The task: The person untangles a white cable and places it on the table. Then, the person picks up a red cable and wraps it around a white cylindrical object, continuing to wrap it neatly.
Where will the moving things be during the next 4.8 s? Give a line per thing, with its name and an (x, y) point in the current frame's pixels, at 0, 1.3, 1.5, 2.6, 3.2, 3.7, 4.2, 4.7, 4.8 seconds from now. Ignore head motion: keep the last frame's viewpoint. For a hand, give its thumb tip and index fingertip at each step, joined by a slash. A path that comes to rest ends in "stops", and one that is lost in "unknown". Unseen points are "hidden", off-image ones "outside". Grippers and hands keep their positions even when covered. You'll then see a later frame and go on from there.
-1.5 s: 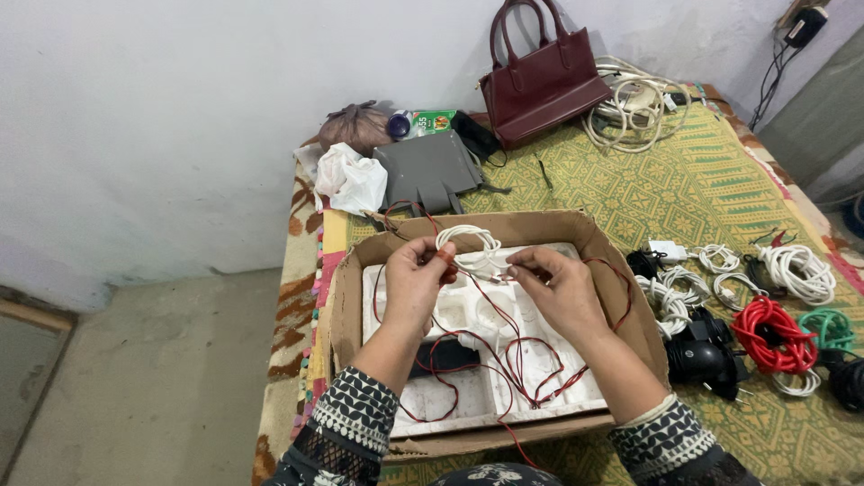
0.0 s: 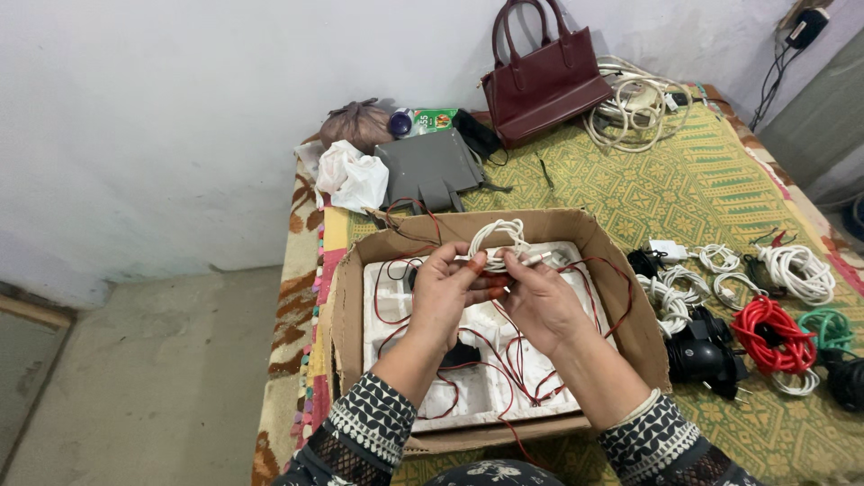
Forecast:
white coiled cable: (497, 244) (481, 242) (479, 243) (490, 247) (489, 254) (494, 252) (481, 255) stops
left hand: (481, 254)/(484, 253) (462, 248)/(461, 251) (461, 249)/(459, 254) (478, 263)/(455, 252) (474, 263)/(479, 259) (480, 267)/(479, 260) (465, 261)/(464, 258) (463, 262)/(461, 246) (464, 262)/(465, 249)
right hand: (512, 259)/(504, 252) (511, 272)/(516, 254) (504, 284)/(506, 274) (496, 270)/(492, 258) (502, 269)/(492, 265) (494, 266)/(492, 266) (497, 274)/(513, 257) (505, 279)/(514, 266) (508, 280)/(517, 265)

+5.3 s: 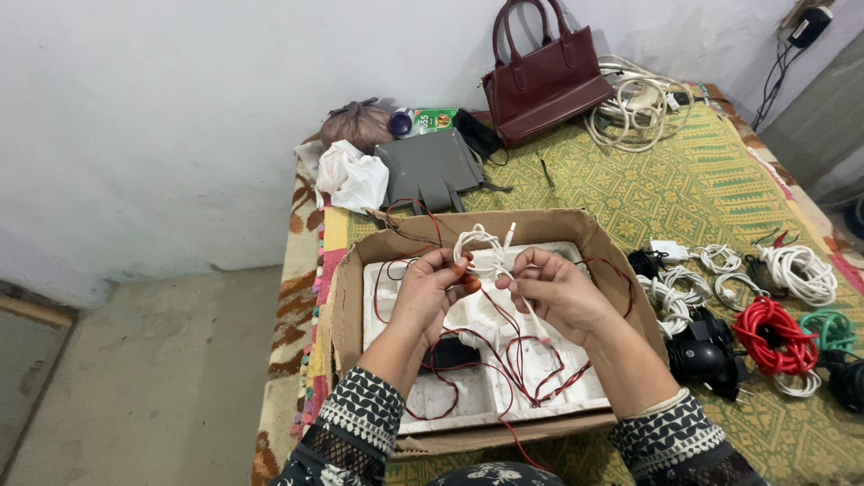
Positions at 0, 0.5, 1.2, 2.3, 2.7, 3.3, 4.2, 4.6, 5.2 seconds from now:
white coiled cable: (483, 252) (484, 251) (487, 255) (490, 260) (492, 262) (496, 264) (504, 256) (497, 261) (492, 270)
left hand: (463, 258)/(466, 259) (477, 268)/(477, 265) (474, 270)/(453, 254) (480, 282)/(453, 245) (467, 279)/(444, 238) (462, 272)/(445, 248) (486, 289)/(473, 290) (482, 276)/(468, 267) (474, 289)/(477, 284)
right hand: (514, 284)/(518, 273) (498, 281)/(495, 270) (503, 273)/(515, 252) (508, 263)/(503, 259) (506, 273)/(512, 256) (501, 288)/(508, 257) (507, 273)/(511, 269) (499, 283)/(500, 283) (500, 287)/(500, 286)

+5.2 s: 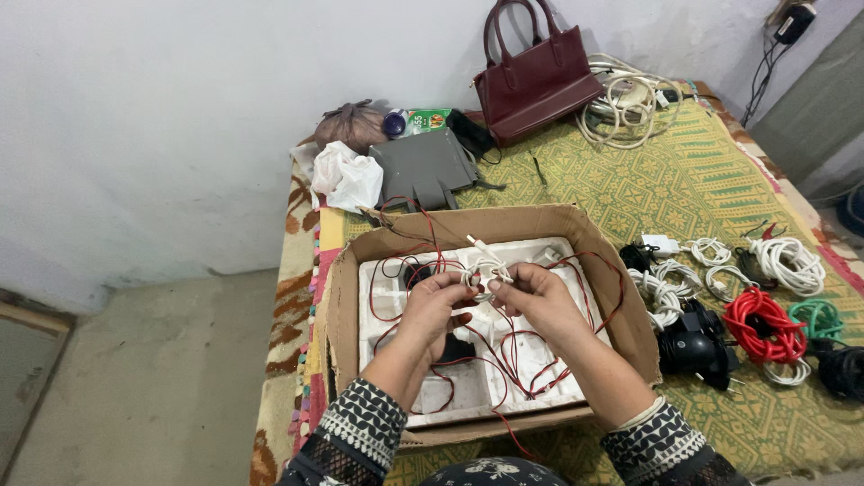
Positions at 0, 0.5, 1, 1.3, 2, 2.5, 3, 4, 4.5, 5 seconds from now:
white coiled cable: (486, 270) (485, 271) (489, 272) (499, 275) (553, 285) (553, 290) (549, 294) (531, 317) (531, 317) (722, 324)
left hand: (469, 289)/(472, 284) (464, 277)/(453, 257) (484, 297)/(467, 256) (494, 304)/(474, 257) (529, 314)/(520, 262) (531, 319)/(520, 270) (531, 321)/(518, 274) (512, 329)/(503, 302) (515, 332)/(507, 306) (515, 313)/(514, 259)
right hand: (495, 286)/(494, 285) (495, 286)/(495, 290) (498, 292)/(505, 257) (502, 304)/(511, 256) (544, 309)/(563, 266) (545, 316)/(560, 273) (547, 318)/(561, 274) (532, 335)/(540, 299) (534, 338)/(536, 298) (532, 326)/(552, 259)

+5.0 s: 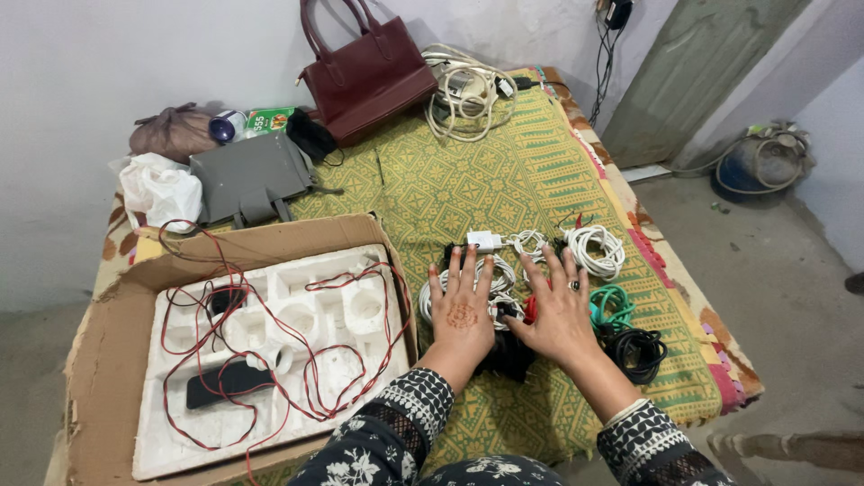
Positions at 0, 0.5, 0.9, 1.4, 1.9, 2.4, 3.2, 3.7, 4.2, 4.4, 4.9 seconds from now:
thin red and black cable: (279, 332) (279, 332) (279, 332) (279, 332) (279, 332) (279, 332) (279, 332) (455, 339) (435, 336) (439, 336) (452, 327)
white cylindrical bulb holder: (274, 356) (274, 356) (274, 356) (274, 356) hidden hidden (463, 314) (471, 260) (444, 253) (430, 235) (410, 256)
left hand: (491, 309)/(487, 255) (489, 304)/(488, 243) (489, 294)/(491, 236) (478, 292)/(478, 232) (457, 288)/(457, 226) (440, 288)/(431, 225) (426, 289)/(419, 248) (435, 278)/(436, 245) (464, 279)/(445, 250) (448, 260)/(430, 239) (435, 266)/(425, 239)
right hand: (508, 321)/(525, 254) (502, 308)/(518, 236) (503, 288)/(520, 219) (500, 290)/(514, 220) (493, 291)/(509, 217) (470, 308)/(466, 266) (482, 327)/(476, 303) (482, 280)/(486, 248) (474, 273)/(485, 218) (440, 310)/(457, 250) (479, 267)/(474, 260)

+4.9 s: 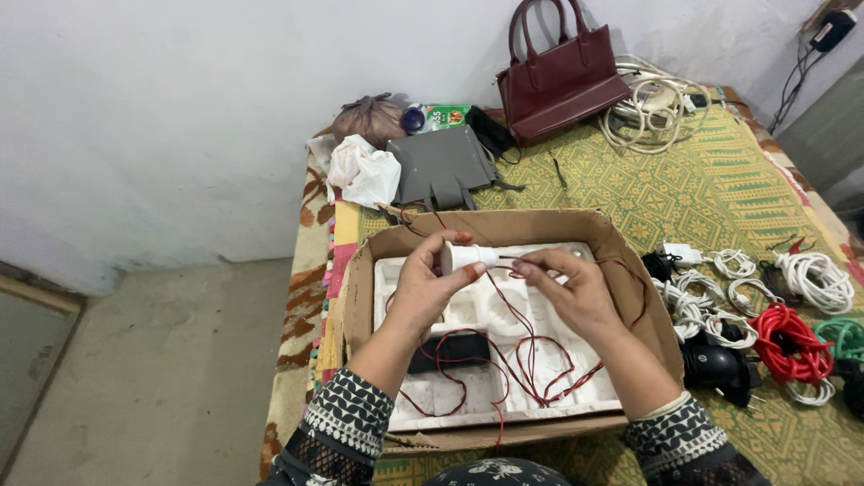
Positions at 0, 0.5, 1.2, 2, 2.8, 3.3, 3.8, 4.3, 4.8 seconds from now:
thin red and black cable: (529, 337) (528, 336) (533, 338) (535, 339) (516, 344) (528, 331) (526, 340) (523, 338) (507, 345)
white cylindrical bulb holder: (467, 258) (462, 245) (490, 276) (519, 278) (458, 230) (480, 263) (506, 295) (509, 266) (490, 243)
left hand: (482, 269)/(472, 241) (467, 258)/(443, 229) (496, 292)/(489, 254) (501, 290)/(495, 252) (460, 246)/(432, 200) (484, 277)/(448, 212) (495, 307)/(485, 232) (496, 278)/(459, 230) (482, 259)/(439, 225)
right hand: (524, 273)/(519, 265) (526, 277)/(520, 267) (503, 281)/(502, 268) (532, 255)/(528, 247) (496, 305)/(493, 297) (531, 256)/(525, 239) (515, 257)/(517, 253) (508, 274)/(501, 259) (474, 302)/(465, 293)

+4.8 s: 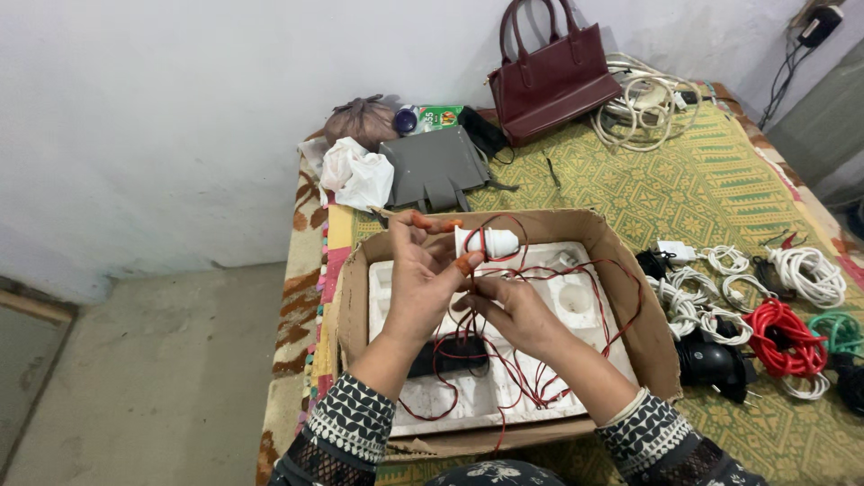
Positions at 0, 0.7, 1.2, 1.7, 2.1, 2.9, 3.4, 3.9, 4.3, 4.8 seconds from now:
thin red and black cable: (502, 344) (512, 337) (527, 338) (528, 339) (528, 339) (525, 331) stops
white cylindrical bulb holder: (485, 243) (458, 238) (483, 274) (507, 298) (504, 285) (433, 230) (450, 230) (446, 230) (416, 210) (460, 240)
left hand: (477, 259)/(434, 225) (463, 252)/(432, 218) (487, 290)/(465, 235) (503, 317)/(484, 250) (485, 299)/(459, 231) (417, 242)/(388, 214) (434, 246)/(400, 210) (430, 245)/(398, 209) (399, 227)/(366, 197) (448, 257)/(412, 212)
right hand: (469, 302)/(461, 293) (508, 307)/(492, 293) (524, 269)/(522, 259) (525, 261)/(535, 257) (528, 264)/(524, 266) (539, 289)/(537, 284) (555, 280)/(538, 257) (530, 293)/(530, 285) (557, 288)/(565, 285) (525, 257)/(531, 217)

